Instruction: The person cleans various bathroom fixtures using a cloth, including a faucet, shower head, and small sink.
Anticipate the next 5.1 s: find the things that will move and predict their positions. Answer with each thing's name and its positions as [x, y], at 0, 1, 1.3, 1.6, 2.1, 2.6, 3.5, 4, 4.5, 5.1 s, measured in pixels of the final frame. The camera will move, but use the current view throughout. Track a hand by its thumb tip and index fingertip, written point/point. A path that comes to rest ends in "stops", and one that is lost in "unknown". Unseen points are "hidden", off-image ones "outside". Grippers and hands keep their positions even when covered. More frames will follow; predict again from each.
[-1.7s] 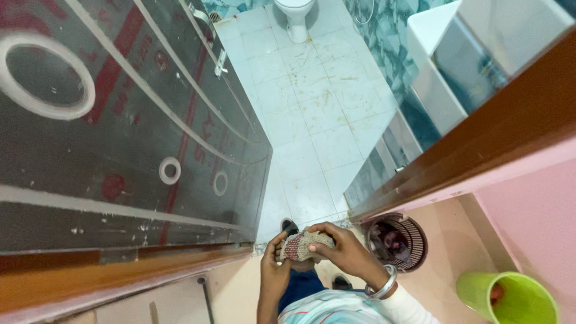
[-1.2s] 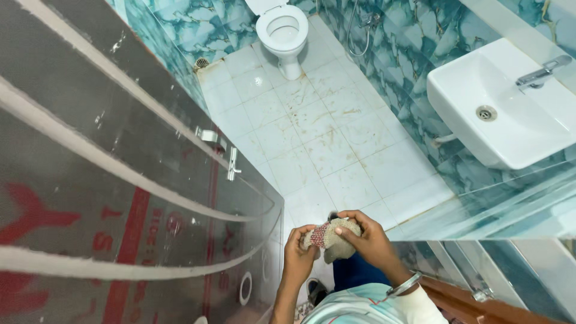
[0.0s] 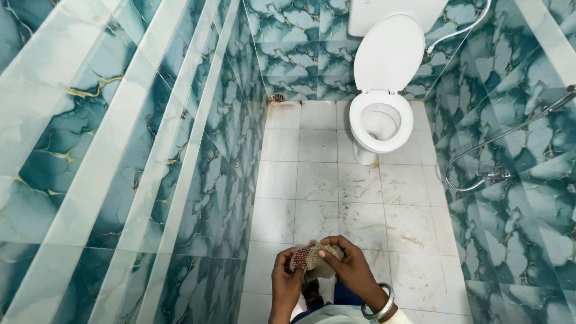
beige woven cloth with red stripe: [313, 257] [365, 220] [369, 221] [368, 219] [358, 213] [330, 207] [416, 244] [471, 242] [493, 237] [477, 225]
left hand: [302, 266]/[298, 252] [357, 229]/[356, 216] [362, 228]/[358, 219] [356, 220]/[360, 207] [346, 222]/[341, 198] [315, 224]/[318, 198] [407, 246]/[401, 245] [465, 237]/[473, 230] [467, 224]/[464, 212] [445, 204]/[450, 202]
right hand: [322, 254]/[322, 247] [377, 213]/[376, 208] [380, 215]/[378, 211] [382, 220]/[381, 215] [371, 222]/[369, 207] [345, 200]/[346, 195] [418, 250]/[426, 238] [473, 260]/[480, 259] [499, 253]/[512, 258] [525, 245]/[532, 243]

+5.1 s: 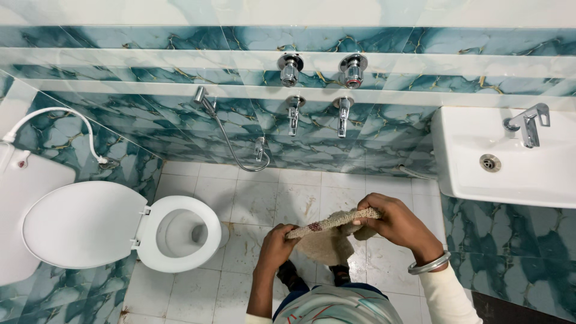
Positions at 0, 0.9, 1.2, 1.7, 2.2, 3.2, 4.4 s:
beige woven cloth with red stripe: [329, 232] [340, 150] [342, 66] [338, 65] [337, 49] [325, 38] [329, 49]
left hand: [300, 237]/[297, 227] [280, 144]/[286, 149] [308, 82]/[307, 87] [332, 62]/[323, 72] [322, 61]/[328, 56] [337, 41]/[326, 42] [336, 52]/[324, 63]
right hand: [360, 222]/[358, 213] [375, 130]/[376, 119] [402, 51]/[411, 46] [371, 56]/[365, 73] [326, 52]/[329, 52] [334, 48]/[338, 40] [326, 53]/[335, 65]

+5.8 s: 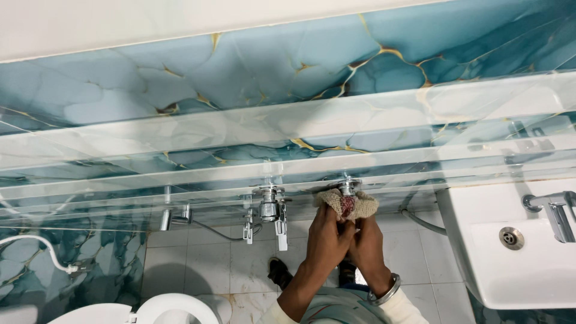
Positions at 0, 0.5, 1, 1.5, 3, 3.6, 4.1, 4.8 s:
beige woven cloth with red stripe: [348, 204] [344, 197] [346, 198] [345, 195] [350, 195] [346, 197] [345, 205] [349, 230]
left hand: [352, 223]/[344, 204] [352, 217]/[342, 204] [355, 216]/[343, 196] [359, 213]/[340, 204] [356, 212]/[343, 202] [352, 213]/[341, 203] [354, 217]/[343, 200] [335, 236]/[336, 244]
right hand: [348, 220]/[355, 205] [347, 218]/[349, 191] [346, 215]/[354, 193] [343, 214]/[350, 190] [353, 217]/[355, 196] [351, 220]/[352, 199] [349, 220]/[351, 205] [365, 241]/[367, 232]

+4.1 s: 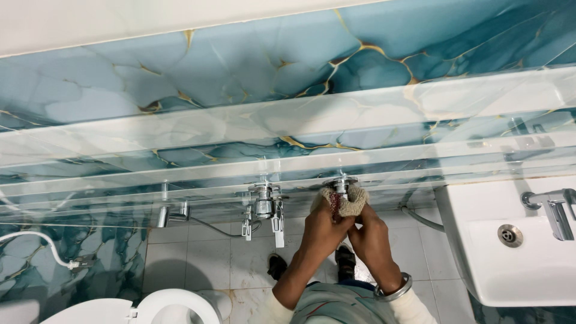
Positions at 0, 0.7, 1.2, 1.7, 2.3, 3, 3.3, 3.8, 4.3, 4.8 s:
beige woven cloth with red stripe: [344, 202] [348, 228] [345, 237] [364, 194] [349, 237] [370, 197] [351, 222] [352, 213] [354, 217] [355, 223]
left hand: [353, 214]/[342, 198] [334, 234]/[335, 242] [341, 198]/[346, 198] [335, 203]/[334, 195] [345, 203]/[345, 193] [348, 218]/[345, 206] [354, 235]/[352, 222] [353, 224]/[349, 209] [345, 228]/[343, 209] [352, 234]/[349, 215]
right hand: [348, 218]/[350, 202] [364, 239]/[366, 230] [341, 207]/[341, 201] [342, 210]/[345, 196] [346, 208]/[350, 191] [351, 224]/[350, 213] [354, 239]/[353, 226] [353, 228]/[353, 207] [344, 233]/[349, 204] [351, 243]/[349, 226]

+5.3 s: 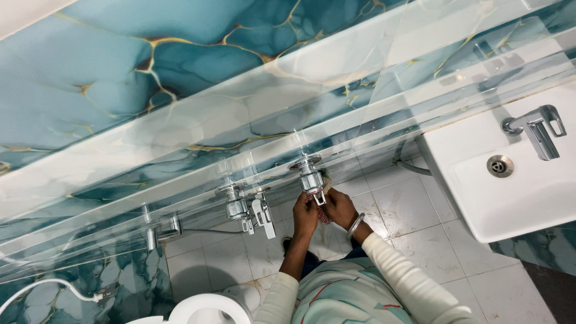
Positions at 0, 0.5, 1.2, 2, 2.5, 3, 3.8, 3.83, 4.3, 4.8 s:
beige woven cloth with red stripe: [324, 212] [327, 221] [331, 197] [312, 244] [267, 268] [242, 242] [260, 247] [261, 245] [256, 195] [258, 193]
left hand: [314, 199]/[313, 190] [315, 203]/[317, 189] [315, 206]/[313, 198] [306, 250]/[302, 245] [263, 280]/[265, 272] [242, 245]/[236, 241] [250, 210]/[258, 207] [249, 211]/[257, 207] [254, 213]/[256, 204] [253, 214]/[254, 203]
right hand: [325, 195]/[324, 195] [326, 198]/[322, 192] [324, 205]/[325, 200] [316, 246]/[326, 232] [273, 280]/[285, 253] [266, 240]/[271, 231] [256, 209]/[247, 213] [255, 208]/[248, 211] [250, 210]/[260, 189] [247, 212]/[258, 188]

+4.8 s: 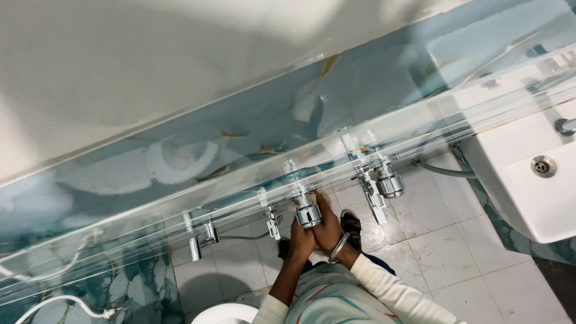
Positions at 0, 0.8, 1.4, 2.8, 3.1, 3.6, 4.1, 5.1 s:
beige woven cloth with red stripe: [317, 197] [324, 250] [299, 211] [314, 231] [318, 228] [328, 243] [320, 241] [319, 237]
left hand: [311, 220]/[310, 207] [312, 223]/[311, 211] [310, 225]/[309, 220] [312, 236]/[312, 222] [315, 234]/[312, 223] [320, 241]/[324, 235] [316, 234]/[315, 221] [323, 246]/[319, 233]
right hand: [310, 218]/[318, 192] [312, 215]/[318, 196] [313, 220]/[315, 208] [314, 243]/[310, 230] [322, 238]/[319, 226] [330, 245]/[326, 235] [322, 233]/[321, 214] [323, 240]/[327, 227]

